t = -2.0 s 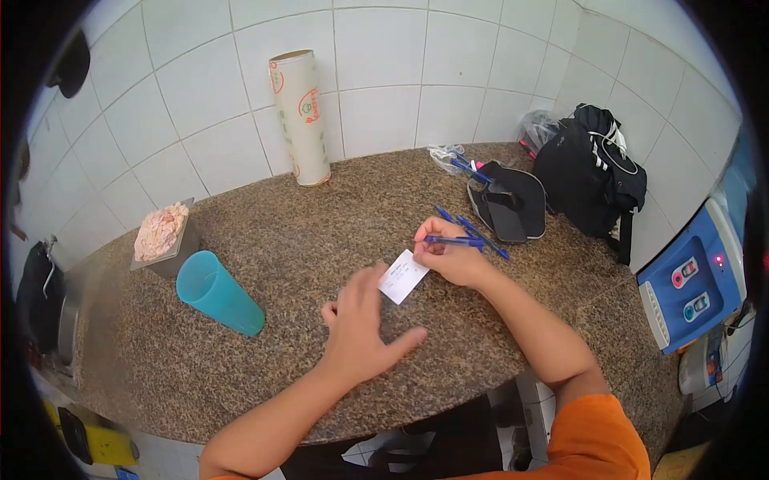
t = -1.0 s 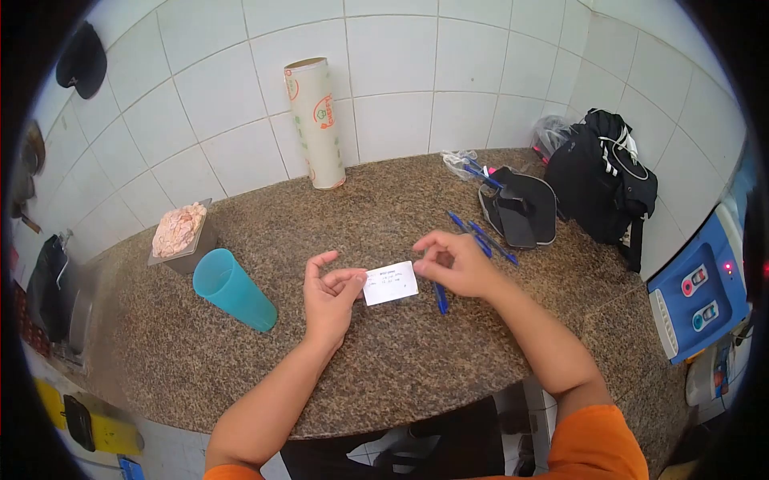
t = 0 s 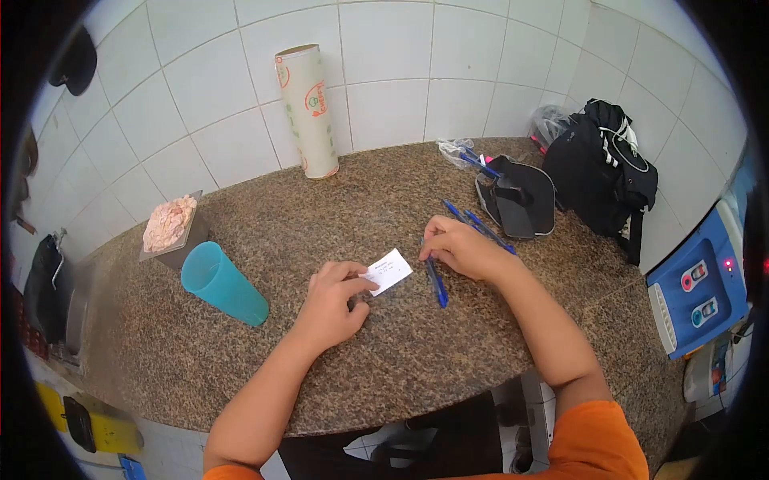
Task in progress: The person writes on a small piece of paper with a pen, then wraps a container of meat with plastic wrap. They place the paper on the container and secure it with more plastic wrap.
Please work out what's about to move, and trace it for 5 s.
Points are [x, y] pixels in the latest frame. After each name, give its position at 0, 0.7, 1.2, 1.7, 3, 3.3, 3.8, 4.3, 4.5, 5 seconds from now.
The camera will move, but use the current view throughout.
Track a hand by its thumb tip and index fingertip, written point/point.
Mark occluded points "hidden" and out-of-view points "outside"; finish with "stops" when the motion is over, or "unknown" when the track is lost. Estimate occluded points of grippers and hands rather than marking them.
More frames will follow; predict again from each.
small white paper label: [388, 271] [362, 268] stops
blue ballpoint pen: [436, 280] [434, 259] [424, 262] [423, 261] stops
left hand: [358, 304]/[372, 288] [361, 319]/[377, 296] stops
right hand: [437, 257]/[426, 252] [395, 277]/[405, 271] [386, 281]/[404, 280] [387, 280]/[405, 280] [386, 280]/[403, 279] [389, 274]/[406, 276] stops

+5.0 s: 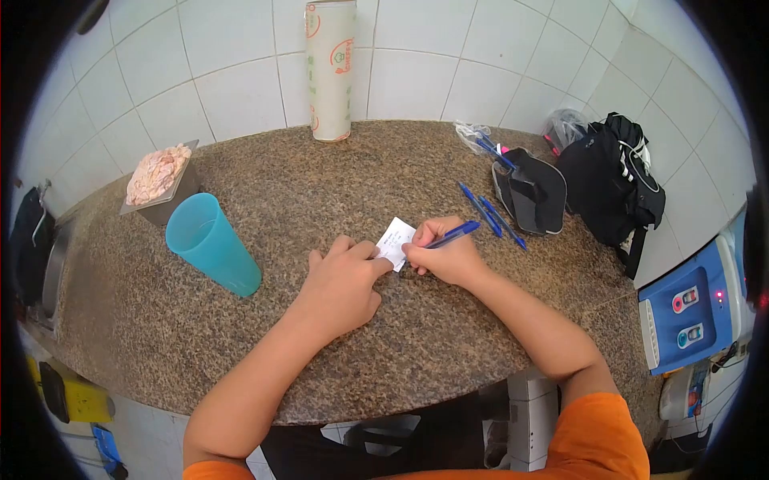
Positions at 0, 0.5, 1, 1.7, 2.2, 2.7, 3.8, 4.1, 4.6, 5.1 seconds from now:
small white paper label: [395, 242] [395, 243] [395, 243] [395, 243] [396, 243] [397, 244] [415, 256] stops
blue ballpoint pen: [449, 236] [450, 237] [450, 236] [452, 235] [452, 235] [467, 226] [411, 233] stops
roll of plastic wrap: [330, 70] [330, 70] [330, 70] [330, 70] [330, 70] [330, 70] [330, 70] [332, 75] [137, 329] [173, 381]
square metal container of meat: [161, 181] [161, 181] [161, 181] [161, 181] [161, 181] [161, 181] [161, 181] [161, 181] [143, 192] [120, 259]
left hand: [366, 296]/[383, 269] [365, 297]/[385, 270] [365, 296]/[384, 270] [364, 295]/[385, 270] [366, 295]/[384, 270] [366, 297]/[385, 270] [211, 342]/[212, 352] [97, 221]/[134, 229] [94, 213]/[121, 224] [98, 339]/[104, 327]
right hand: [403, 250]/[421, 255] [404, 248]/[423, 254] [405, 247]/[423, 253] [407, 244]/[425, 251] [407, 243]/[425, 250] [426, 224]/[438, 227] [374, 45]/[383, 12] [312, 26]/[320, 16] [28, 270]/[53, 239] [157, 329]/[212, 286]

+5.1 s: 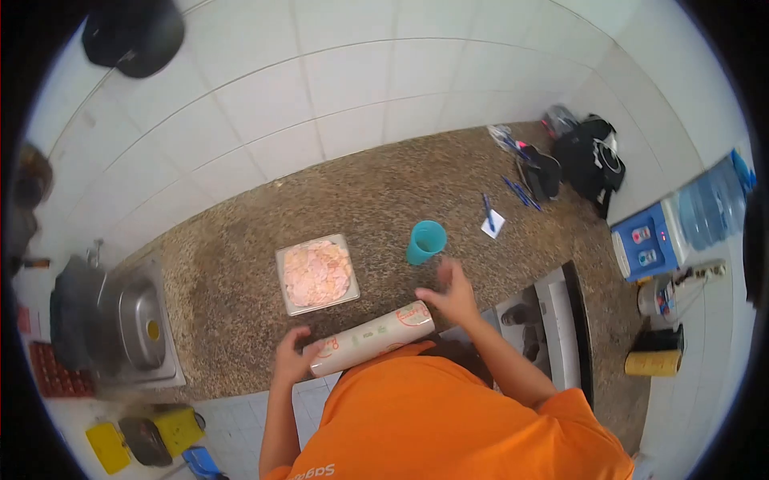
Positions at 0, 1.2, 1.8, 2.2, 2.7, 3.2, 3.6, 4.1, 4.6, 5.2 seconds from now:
roll of plastic wrap: [370, 338] [386, 329] [367, 335] [360, 337] [356, 338] [351, 339] [346, 343] [344, 322] [335, 315] [335, 315]
left hand: [315, 341]/[306, 330] [382, 336]/[366, 313] [360, 353]/[351, 332] [352, 331]/[346, 332] [344, 349]/[334, 348] [317, 369]/[311, 371] [283, 369]/[284, 367] [236, 324]/[240, 329] [253, 226]/[256, 230] [273, 271]/[284, 275]
right hand: [418, 295]/[440, 263] [422, 311]/[412, 296] [380, 329]/[378, 322] [365, 324]/[371, 318] [363, 335]/[365, 327] [390, 332]/[403, 326] [395, 336]/[414, 322] [388, 292]/[397, 287] [338, 201]/[345, 202] [359, 247]/[350, 258]

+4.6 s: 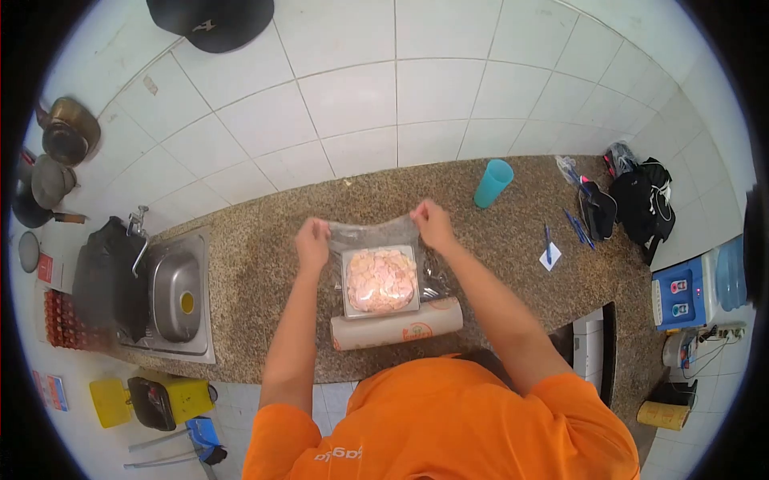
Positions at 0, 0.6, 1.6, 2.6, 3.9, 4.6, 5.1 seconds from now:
roll of plastic wrap: [396, 325] [396, 325] [396, 325] [395, 225] [423, 346] stops
square metal container of meat: [381, 280] [382, 284] [403, 294] [406, 303] stops
left hand: [321, 223]/[324, 228] [336, 272]/[346, 278] [361, 276]/[373, 287] [347, 249]/[344, 239] [376, 378]/[368, 370] [358, 293]/[375, 285] [377, 319]/[380, 329]
right hand: [413, 213]/[419, 215] [426, 262]/[416, 272] [430, 252]/[427, 264] [445, 220]/[441, 215] [475, 348]/[474, 343] [442, 269]/[423, 267] [462, 288]/[466, 279]

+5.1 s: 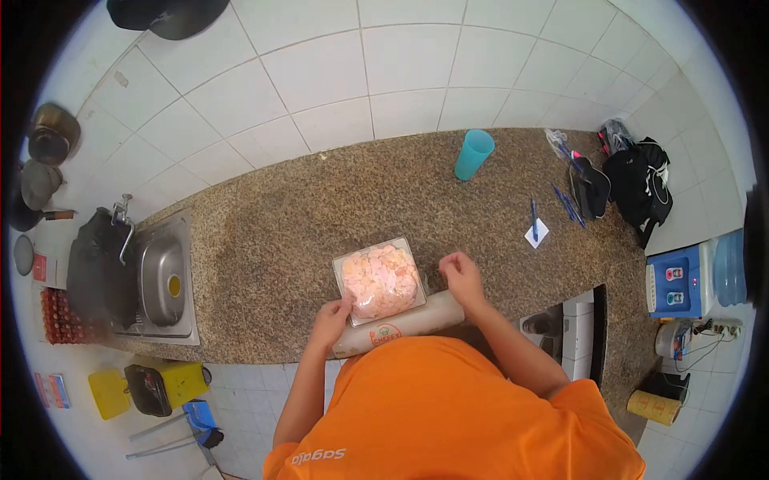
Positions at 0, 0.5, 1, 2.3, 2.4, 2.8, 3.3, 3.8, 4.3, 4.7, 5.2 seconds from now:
roll of plastic wrap: [398, 325] [393, 331] [403, 333] [372, 334] [329, 341] [343, 330] [393, 332] [335, 342] [412, 331] [377, 334] [377, 335]
square metal container of meat: [380, 281] [383, 277] [386, 285] [399, 309] [420, 319] [441, 325] [413, 261] [463, 316] [388, 225] [409, 223] [466, 184]
left hand: [348, 296]/[353, 307] [358, 298]/[363, 297] [359, 313]/[363, 304] [363, 327]/[371, 307] [379, 331]/[390, 321] [406, 332]/[416, 320] [376, 295]/[386, 269] [416, 331]/[428, 316] [364, 261]/[368, 253] [389, 264]/[397, 252] [428, 221]/[431, 206]
right hand: [437, 265]/[442, 255] [428, 326]/[446, 285] [436, 320]/[456, 296] [421, 285]/[412, 280] [416, 296]/[407, 291] [422, 302]/[412, 291] [406, 325]/[393, 310] [417, 305]/[410, 283] [429, 304]/[426, 305] [378, 305]/[378, 305] [373, 307]/[371, 305]

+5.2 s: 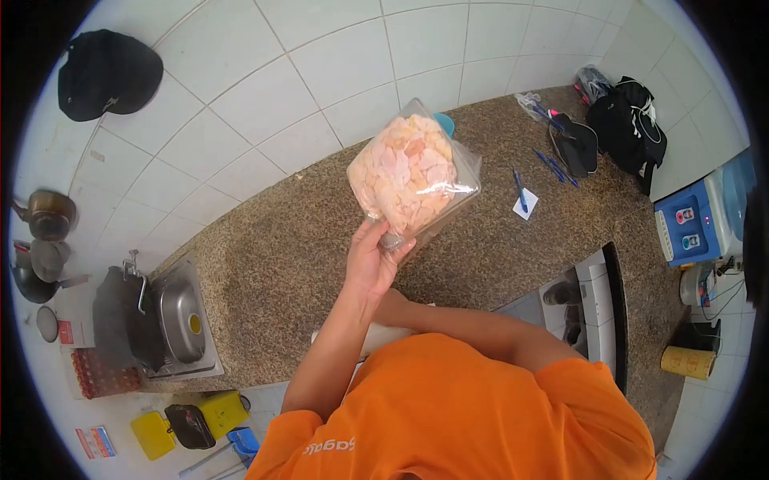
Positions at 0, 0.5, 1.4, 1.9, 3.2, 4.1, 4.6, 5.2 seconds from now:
roll of plastic wrap: [379, 337] [376, 335] [378, 338] [380, 329] [330, 316] [339, 281] [365, 299] [365, 299]
square metal container of meat: [410, 175] [351, 111] [356, 248] stops
left hand: [384, 221]/[388, 204] [333, 168]/[336, 150] [372, 281]/[376, 282] [364, 328]/[359, 323] [254, 252]/[262, 257] [277, 185]/[279, 190] [313, 211]/[313, 212] [292, 246]/[296, 237]
right hand: [368, 311]/[367, 309] [361, 311]/[366, 310] [375, 333]/[378, 331] [386, 317]/[390, 312] [360, 198]/[380, 198] [350, 148]/[365, 149] [363, 186]/[373, 184] [398, 201]/[392, 194]

